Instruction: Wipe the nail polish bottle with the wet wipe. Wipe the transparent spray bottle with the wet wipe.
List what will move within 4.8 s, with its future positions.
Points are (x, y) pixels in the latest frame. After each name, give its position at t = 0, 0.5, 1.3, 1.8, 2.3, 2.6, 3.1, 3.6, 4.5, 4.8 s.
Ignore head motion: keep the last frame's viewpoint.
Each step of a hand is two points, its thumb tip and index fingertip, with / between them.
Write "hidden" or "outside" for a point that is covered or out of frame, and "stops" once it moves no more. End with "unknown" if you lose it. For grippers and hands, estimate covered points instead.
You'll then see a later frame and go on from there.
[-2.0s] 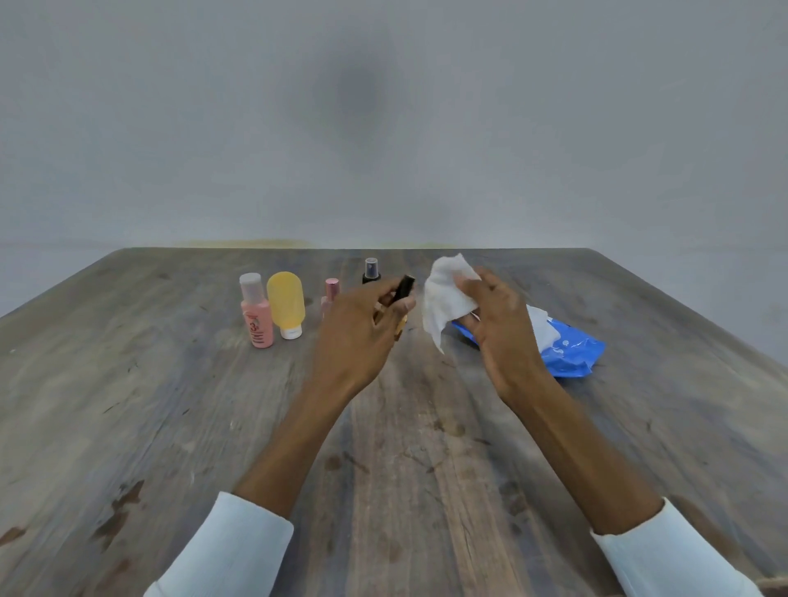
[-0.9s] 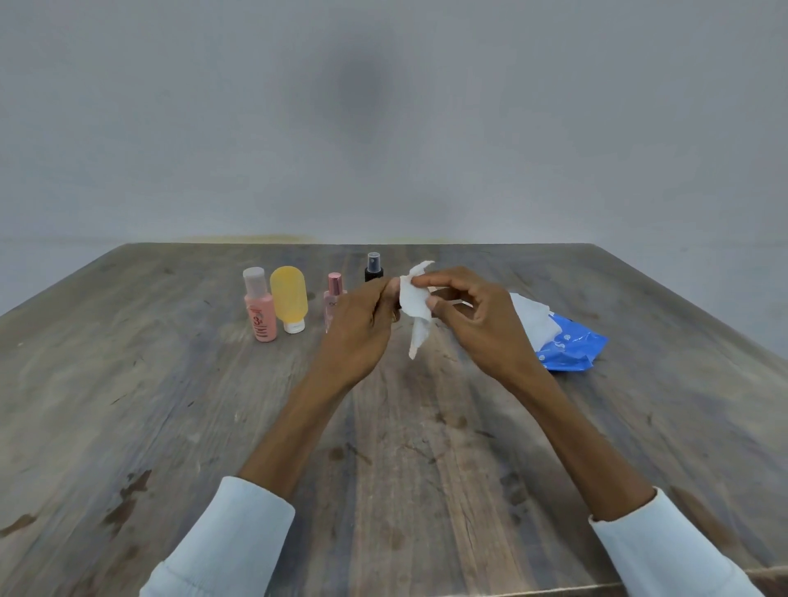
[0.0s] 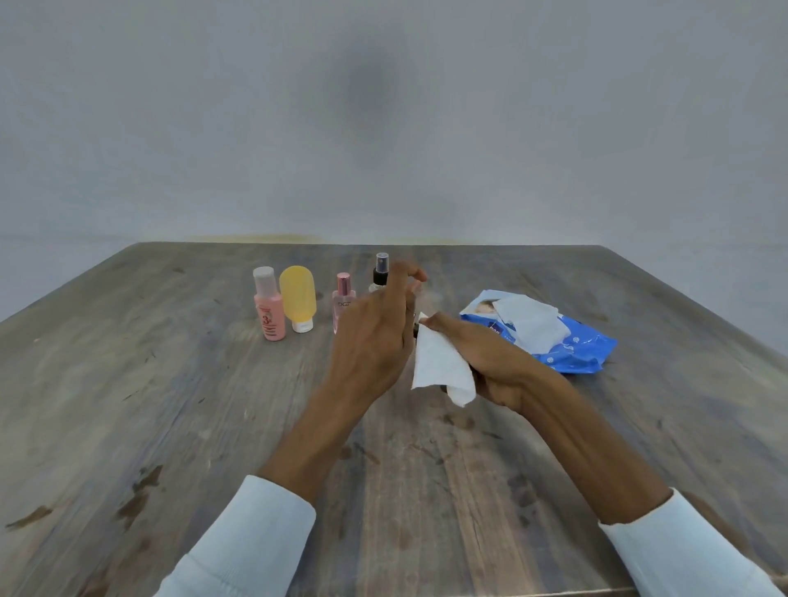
orange nail polish bottle with black cap: (416, 330) (404, 337) (386, 348) (443, 338) (445, 335) (446, 343) (446, 355) stops
white wet wipe: (441, 364) (416, 347) (406, 346) (467, 312) (480, 311) (474, 314) (471, 311) (466, 315) (434, 265) (406, 267)
transparent spray bottle with black nozzle: (379, 282) (379, 282) (379, 282) (379, 282) (379, 282) (379, 282) (379, 282) (409, 303) (378, 304) (375, 303)
left hand: (401, 286)/(409, 276) (396, 323)/(406, 320) (394, 345)/(391, 350) (445, 309)/(456, 339) (452, 346)/(445, 333) (457, 357)/(448, 342) (380, 277)/(371, 267) (390, 279)/(387, 267) (359, 258)/(386, 247) (367, 258)/(374, 255)
right hand: (423, 315)/(418, 344) (402, 324)/(413, 340) (389, 335)/(401, 330) (463, 288)/(473, 308) (478, 281)/(477, 291) (472, 286)/(469, 295) (468, 281)/(465, 293) (465, 283)/(459, 294) (437, 265)/(447, 245) (407, 278)/(412, 264)

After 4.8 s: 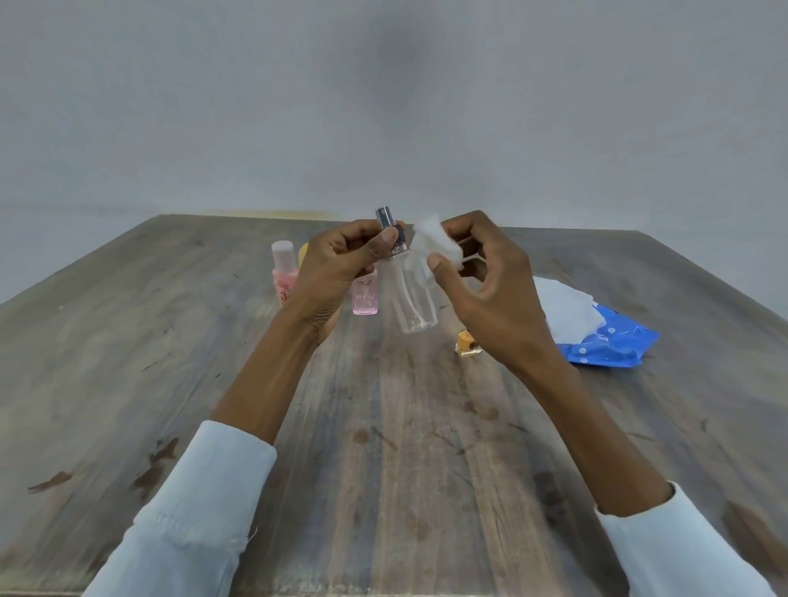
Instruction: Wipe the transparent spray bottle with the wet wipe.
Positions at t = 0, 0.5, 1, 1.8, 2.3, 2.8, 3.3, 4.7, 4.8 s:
white wet wipe: (435, 244) (394, 300) (393, 292) (412, 253) (406, 270) (414, 279) (431, 276) (429, 251) (437, 248)
transparent spray bottle with black nozzle: (408, 277) (384, 263) (382, 257) (415, 285) (414, 281) (461, 282) (404, 240) (385, 235) (390, 231)
left hand: (392, 233)/(398, 231) (377, 230)/(371, 236) (375, 229)/(369, 228) (395, 247)/(409, 231) (382, 240)/(413, 224) (418, 249)/(435, 225) (362, 215)/(372, 204) (346, 206)/(351, 219) (351, 210)/(359, 218)
right hand: (435, 256)/(441, 241) (397, 315)/(398, 303) (394, 301)/(413, 276) (419, 262)/(434, 254) (434, 260)/(423, 264) (444, 257)/(406, 249) (453, 261)/(438, 262) (439, 256)/(451, 246) (451, 251)/(460, 243)

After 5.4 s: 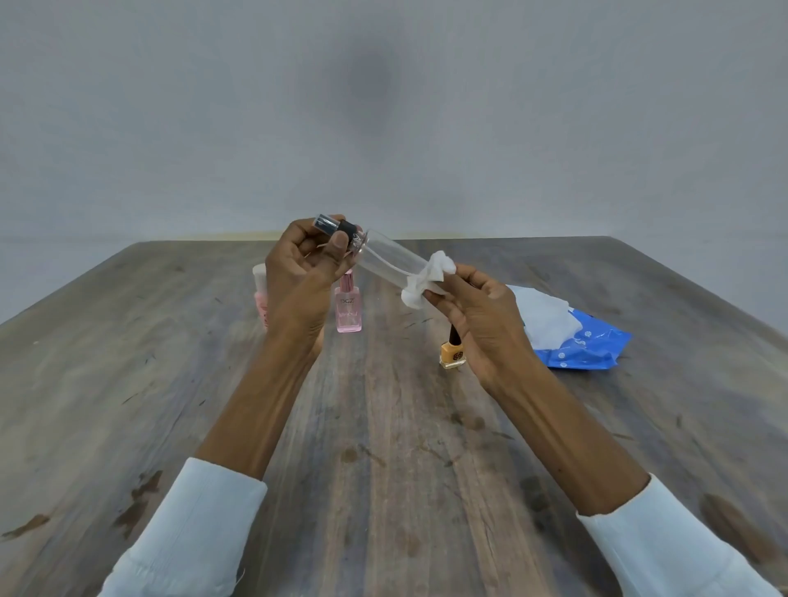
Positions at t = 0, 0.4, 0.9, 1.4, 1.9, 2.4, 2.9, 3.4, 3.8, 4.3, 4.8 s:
white wet wipe: (427, 278) (409, 269) (459, 267) (429, 281) (422, 280) (411, 268) (395, 291) (399, 305) (393, 305) (431, 270) (461, 255)
transparent spray bottle with black nozzle: (385, 256) (383, 263) (376, 259) (384, 258) (375, 255) (408, 271) (391, 277) (379, 286) (379, 289) (403, 254) (432, 286)
left hand: (340, 238)/(334, 229) (365, 248)/(347, 240) (339, 236)/(331, 221) (342, 235)/(327, 208) (330, 234)/(317, 206) (390, 256)/(392, 221) (372, 241)/(369, 218) (360, 231)/(358, 209) (350, 229)/(354, 221) (405, 262)/(411, 261) (446, 303)/(418, 277)
right hand: (436, 275)/(435, 269) (425, 272)/(429, 262) (471, 269)/(478, 263) (435, 275)/(443, 270) (431, 272)/(436, 269) (415, 274)/(412, 262) (398, 286)/(390, 281) (404, 284)/(391, 284) (396, 282)/(382, 282) (424, 271)/(433, 260) (451, 254)/(457, 250)

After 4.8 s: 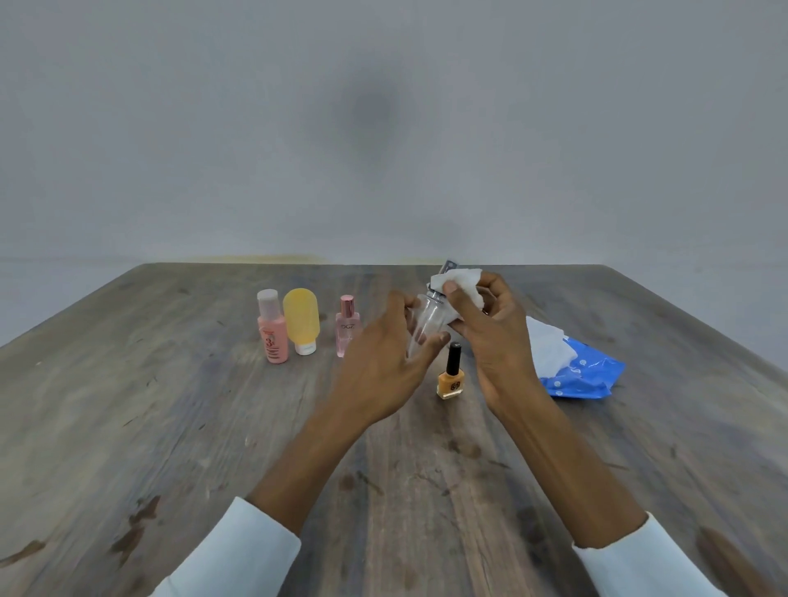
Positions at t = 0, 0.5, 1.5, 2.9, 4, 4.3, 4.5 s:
white wet wipe: (459, 286) (469, 265) (474, 312) (452, 275) (466, 269) (453, 270) (452, 270)
transparent spray bottle with black nozzle: (431, 315) (447, 324) (430, 301) (423, 301) (433, 314) (416, 290) (417, 294)
left hand: (445, 331)/(417, 305) (439, 311)/(468, 323) (429, 307)/(414, 304) (422, 296)/(416, 300) (423, 310)/(449, 305) (418, 298)/(410, 292) (420, 298)/(407, 291)
right hand: (450, 285)/(455, 281) (454, 273)/(442, 284) (459, 298)/(462, 301) (449, 276)/(441, 281) (459, 277)/(432, 274) (449, 270)/(457, 269) (450, 275)/(450, 288)

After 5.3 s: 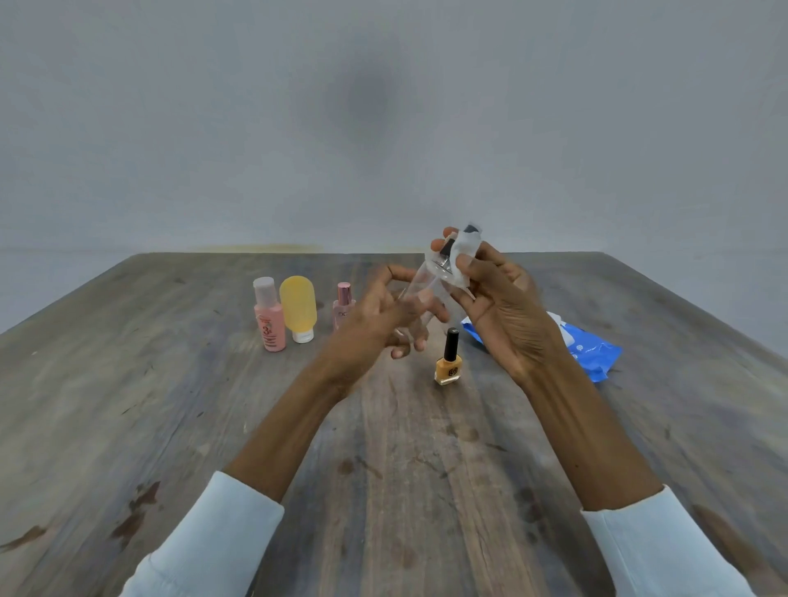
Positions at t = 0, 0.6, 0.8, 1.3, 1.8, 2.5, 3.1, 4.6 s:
white wet wipe: (461, 256) (462, 253) (469, 250) (465, 251) (458, 277) (458, 272) (455, 263) (485, 273)
transparent spray bottle with black nozzle: (430, 284) (431, 292) (418, 290) (408, 290) (404, 294) (401, 301) (400, 292) (451, 348)
left hand: (429, 290)/(422, 284) (431, 284)/(423, 290) (413, 280)/(435, 291) (409, 305)/(398, 281) (400, 313)/(403, 278) (412, 316)/(394, 291) (401, 294)/(389, 293) (452, 362)/(452, 319)
right hand: (461, 260)/(446, 244) (464, 256)/(453, 245) (465, 256)/(451, 234) (464, 258)/(471, 238) (455, 274)/(460, 263) (453, 278)/(459, 264) (456, 260)/(455, 253) (492, 258)/(498, 253)

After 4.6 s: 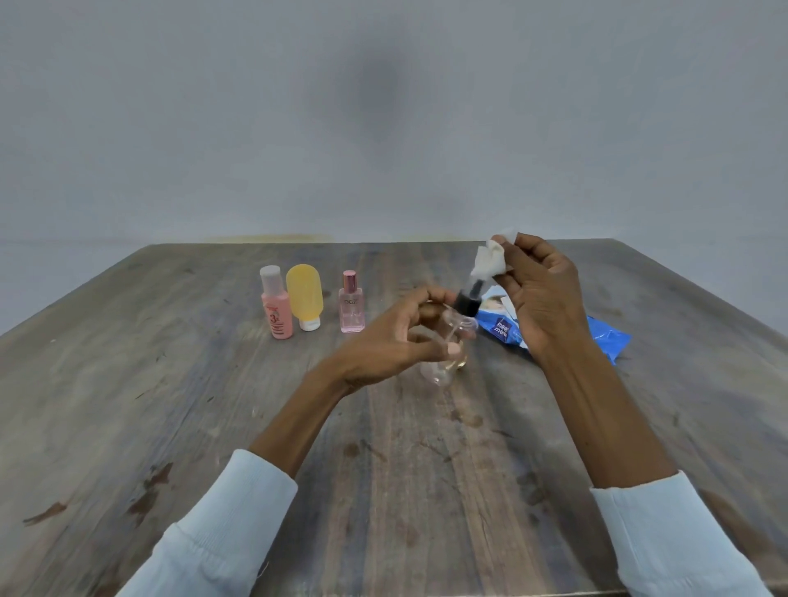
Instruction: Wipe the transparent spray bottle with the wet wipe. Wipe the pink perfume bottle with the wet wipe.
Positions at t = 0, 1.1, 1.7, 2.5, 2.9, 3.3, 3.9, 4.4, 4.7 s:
white wet wipe: (490, 259) (472, 268) (468, 268) (465, 270) (467, 258) (429, 208) (380, 261) (373, 297) (373, 279)
transparent spray bottle with black nozzle: (453, 332) (439, 346) (418, 352) stops
pink perfume bottle: (351, 304) (351, 304) (355, 306) (360, 298) (360, 306) (370, 279) (377, 294) (355, 276) (365, 288)
left hand: (456, 348)/(456, 305) (464, 372)/(443, 316) (344, 286)/(357, 270) (358, 295)/(367, 271) (340, 275)/(354, 256) (349, 242)/(358, 217) (350, 258)/(372, 228) (347, 244)/(348, 220) (354, 243)/(361, 225)
right hand: (497, 243)/(503, 238) (475, 252)/(479, 250) (471, 252)/(475, 250) (468, 253)/(474, 250) (474, 242)/(477, 237) (424, 193)/(437, 184) (367, 256)/(385, 255) (354, 301)/(362, 289) (359, 276)/(364, 267)

